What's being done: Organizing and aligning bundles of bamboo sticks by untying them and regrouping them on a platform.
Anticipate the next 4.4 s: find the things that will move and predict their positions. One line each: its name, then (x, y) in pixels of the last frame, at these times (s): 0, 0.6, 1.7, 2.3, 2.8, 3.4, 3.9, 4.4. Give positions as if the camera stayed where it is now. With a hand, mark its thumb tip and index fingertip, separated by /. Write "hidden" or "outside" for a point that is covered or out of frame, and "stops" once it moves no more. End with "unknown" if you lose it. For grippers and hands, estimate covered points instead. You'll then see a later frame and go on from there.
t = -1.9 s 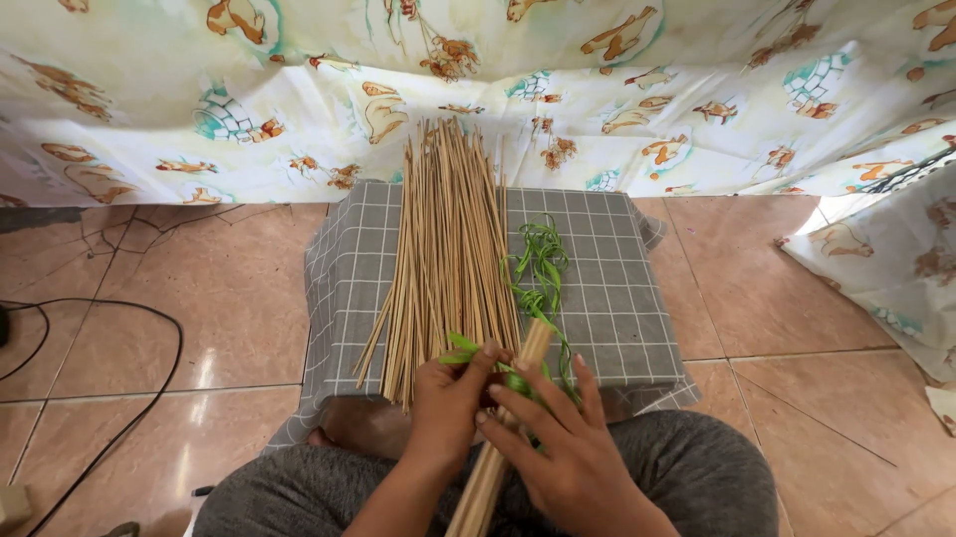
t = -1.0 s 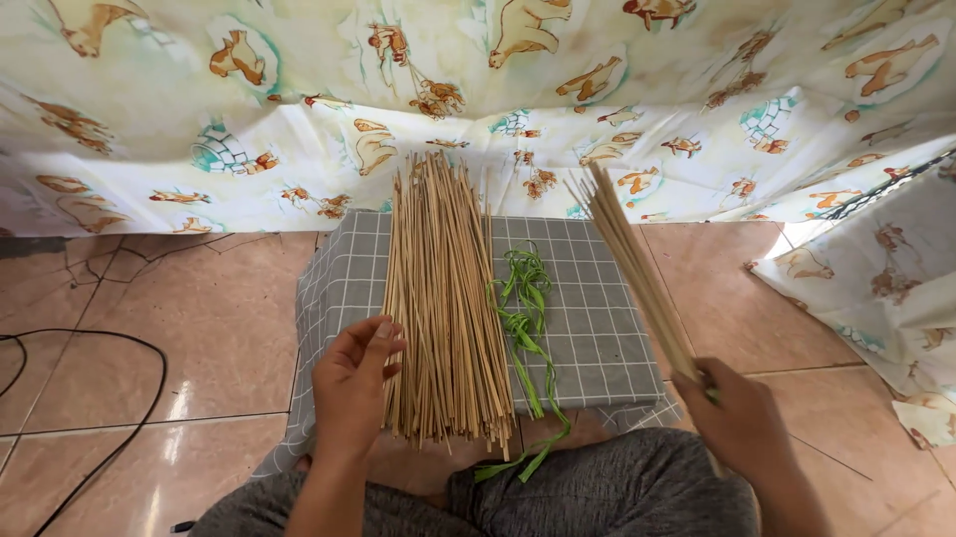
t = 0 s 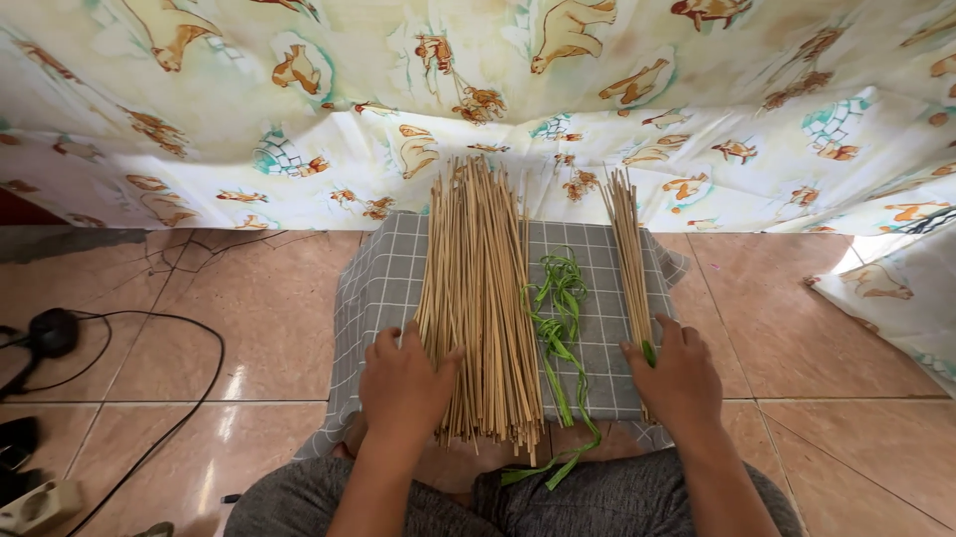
handful of bamboo sticks: hidden hidden (455, 294) (452, 295) (442, 301) (435, 314) (464, 336) (622, 306)
left hand: (459, 349)/(409, 327) (461, 331)/(430, 331) (467, 324)/(438, 322) (461, 318)/(441, 317) (459, 322)/(433, 307) (444, 316)/(439, 316) (492, 361)/(485, 355) (566, 482)/(564, 450)
right hand: (627, 345)/(662, 317) (626, 349)/(654, 315) (616, 352)/(641, 323) (617, 352)/(640, 323) (612, 356)/(635, 325) (609, 356)/(632, 324) (627, 342)/(650, 309) (561, 362)/(556, 259)

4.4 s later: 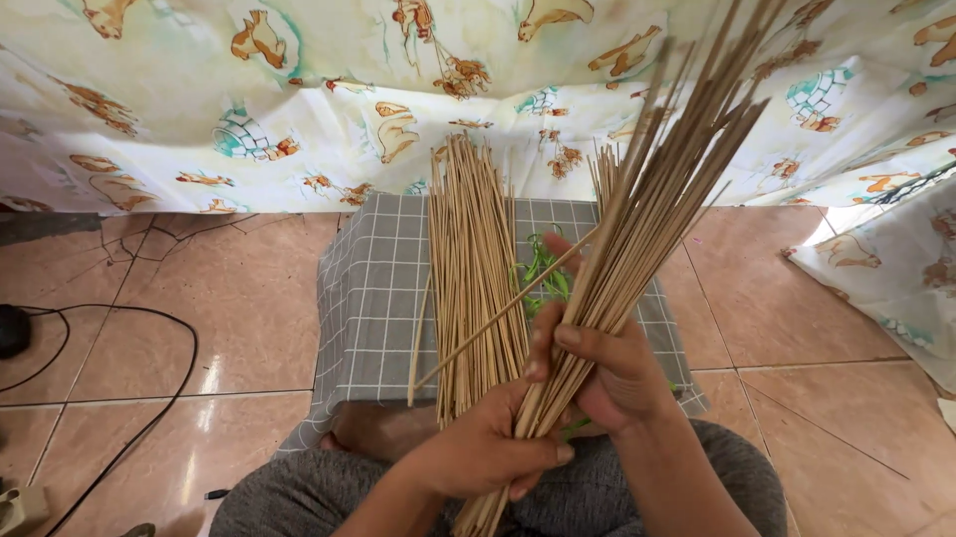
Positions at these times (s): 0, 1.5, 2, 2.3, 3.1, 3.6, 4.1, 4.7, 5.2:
handful of bamboo sticks: (615, 280) (705, 306) (719, 246) (553, 153) (754, 185) (750, 199) (758, 188) (681, 165) (341, 213)
left hand: (562, 458)/(559, 427) (495, 436)/(466, 421) (536, 378)/(528, 362) (493, 332)/(498, 313) (623, 328)/(630, 321) (617, 324)/(594, 354) (614, 320)/(592, 349) (628, 336)/(620, 364) (514, 330)/(559, 329)
right hand: (558, 341)/(548, 235) (710, 270)/(687, 271) (574, 306)/(581, 289) (432, 288)/(448, 260) (597, 282)/(602, 257) (580, 290)/(598, 264) (605, 269)/(607, 251) (641, 289)/(677, 190) (523, 430)/(520, 390)

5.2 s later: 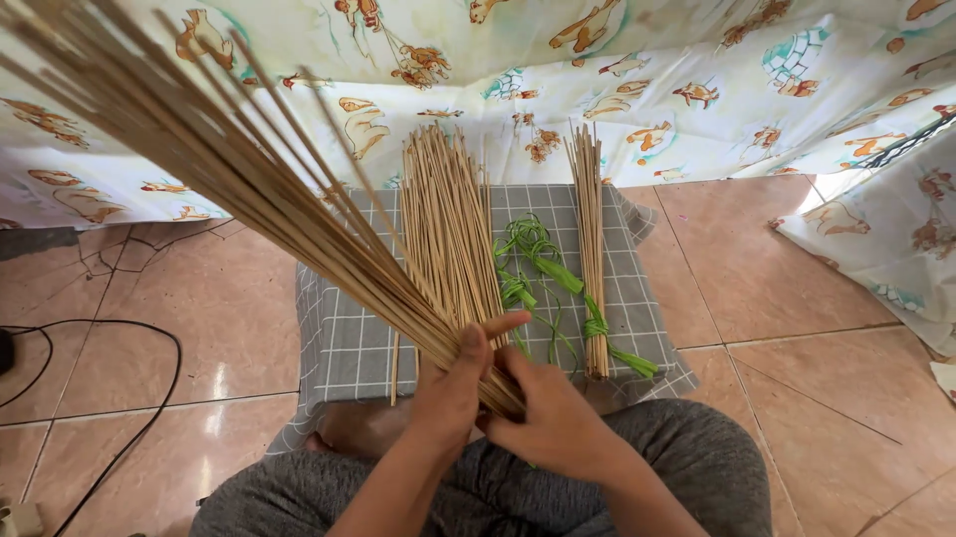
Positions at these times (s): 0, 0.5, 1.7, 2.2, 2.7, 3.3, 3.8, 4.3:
handful of bamboo sticks: (284, 216) (282, 254) (349, 417) (348, 410) (352, 406) (352, 415) (367, 415) (309, 392)
green raffia strip: (556, 343) (556, 343) (543, 418) (563, 407) (567, 389) (593, 322) (556, 310) (523, 315)
left hand: (472, 323)/(524, 319) (496, 379)/(443, 318) (475, 373)/(468, 369) (460, 363)/(449, 359) (459, 360)/(450, 342) (457, 368)/(457, 338) (477, 369)/(468, 371) (385, 343)/(369, 359)
right hand: (490, 424)/(487, 384) (506, 402)/(506, 381) (578, 418)/(558, 386) (603, 374)/(592, 327) (572, 316)/(563, 297) (589, 326)/(578, 290) (528, 354)/(516, 323) (579, 312)/(582, 307)

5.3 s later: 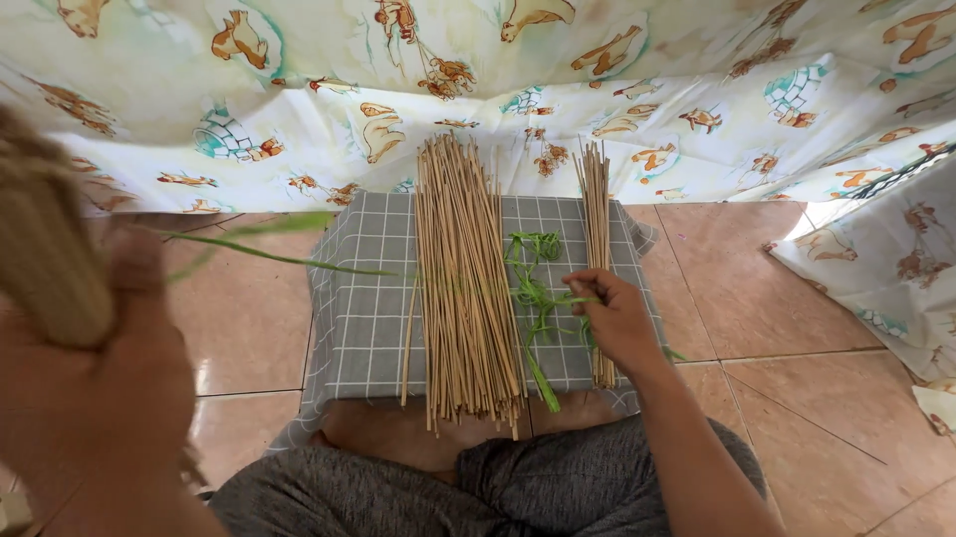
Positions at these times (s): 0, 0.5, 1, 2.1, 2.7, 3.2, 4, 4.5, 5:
handful of bamboo sticks: (75, 298) (19, 394) (198, 358) (310, 380) (374, 391) (393, 393) (411, 395) (394, 373) (255, 359)
green raffia strip: (358, 270) (282, 315) (617, 277) (614, 427) (523, 322) (491, 291) (565, 312) (580, 309) (561, 368)
left hand: (119, 233)/(82, 204) (204, 240)/(194, 231) (317, 248)/(291, 272) (387, 320)/(370, 323) (489, 357)/(482, 348) (500, 354)/(502, 337) (568, 386)/(537, 313) (581, 347)/(564, 306) (479, 341)/(483, 320)
right hand: (576, 292)/(565, 280) (570, 291)/(570, 290) (685, 225)/(609, 252) (698, 381)/(699, 373) (513, 367)/(548, 283) (542, 377)/(528, 340) (563, 356)/(568, 335) (569, 358)/(554, 342) (608, 468)/(611, 448)

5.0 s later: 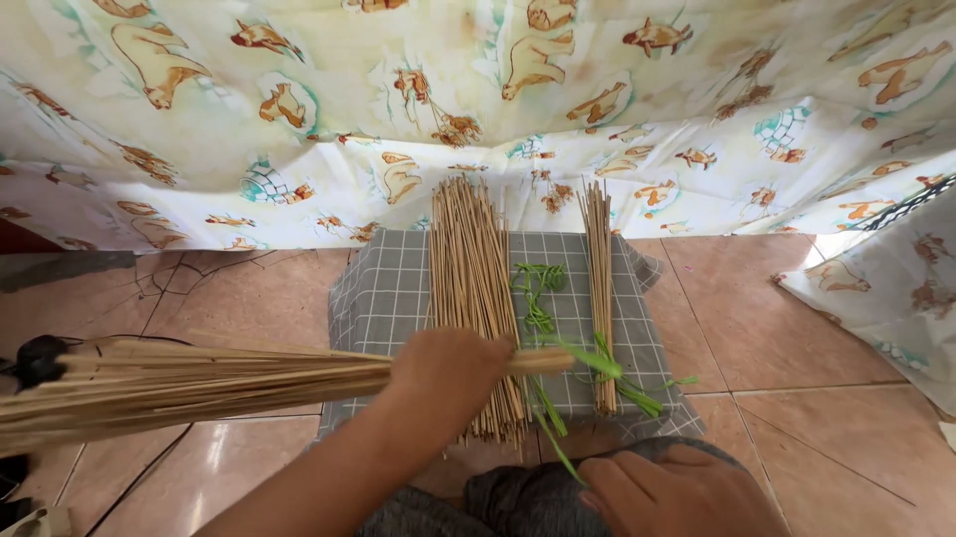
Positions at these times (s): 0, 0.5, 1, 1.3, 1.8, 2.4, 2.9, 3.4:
handful of bamboo sticks: (284, 380) (336, 449) (299, 434) (325, 462) (361, 472) (342, 477) (308, 467) (272, 490)
green raffia strip: (553, 395) (553, 414) (545, 440) (559, 452) (580, 509) (561, 521) (548, 506) (517, 454)
left hand: (479, 370)/(484, 350) (524, 460)/(507, 438) (489, 435)/(484, 421) (514, 452)/(502, 440) (535, 495)/(523, 480) (513, 500)/(499, 483) (501, 486)/(487, 481) (474, 449)/(459, 453)
right hand: (594, 490)/(596, 470) (590, 446)/(560, 426) (611, 526)/(598, 507) (568, 462)/(555, 441) (604, 424)/(582, 407) (595, 453)/(582, 439) (643, 521)/(622, 499) outside

